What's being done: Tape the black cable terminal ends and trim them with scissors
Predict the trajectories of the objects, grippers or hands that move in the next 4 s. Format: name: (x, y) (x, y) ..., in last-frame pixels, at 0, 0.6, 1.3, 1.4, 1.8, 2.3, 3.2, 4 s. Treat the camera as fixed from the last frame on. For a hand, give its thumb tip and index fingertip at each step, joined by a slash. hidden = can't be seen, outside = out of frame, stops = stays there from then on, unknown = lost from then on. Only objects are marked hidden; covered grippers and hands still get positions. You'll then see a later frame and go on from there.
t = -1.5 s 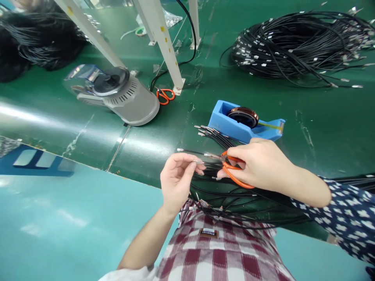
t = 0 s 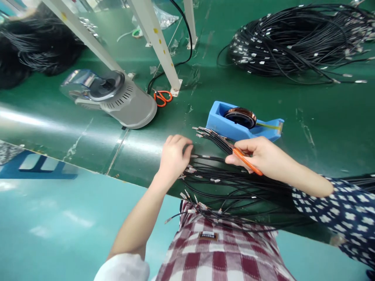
orange-handled scissors: (240, 157) (234, 161) (221, 167) (221, 167) (222, 169) (224, 164) (222, 169) (243, 149)
black cable with metal terminal: hidden (209, 144) (204, 161) (204, 162) (206, 165) (207, 167) (204, 169) hidden
left hand: (191, 147)/(195, 147) (194, 140)/(193, 139) (194, 157)/(191, 158) (194, 158)/(191, 160) (195, 161)/(193, 163) (192, 165)/(189, 162) (194, 170)/(174, 168) (192, 147)/(198, 146)
right hand: (222, 161)/(246, 163) (222, 164)/(240, 166) (210, 172)/(235, 166) (211, 172)/(236, 167) (215, 175)/(237, 170) (214, 173)/(239, 166) (215, 172)/(231, 169) (228, 153)/(251, 157)

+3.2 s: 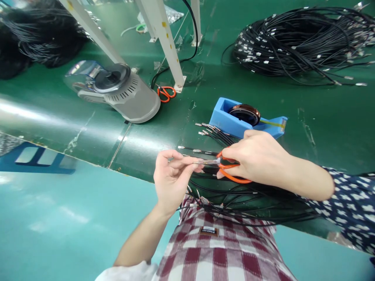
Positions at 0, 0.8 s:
orange-handled scissors: (225, 164) (247, 144)
left hand: (198, 163)/(179, 160) (195, 142)/(201, 142)
right hand: (219, 166)/(234, 164) (233, 147)/(254, 153)

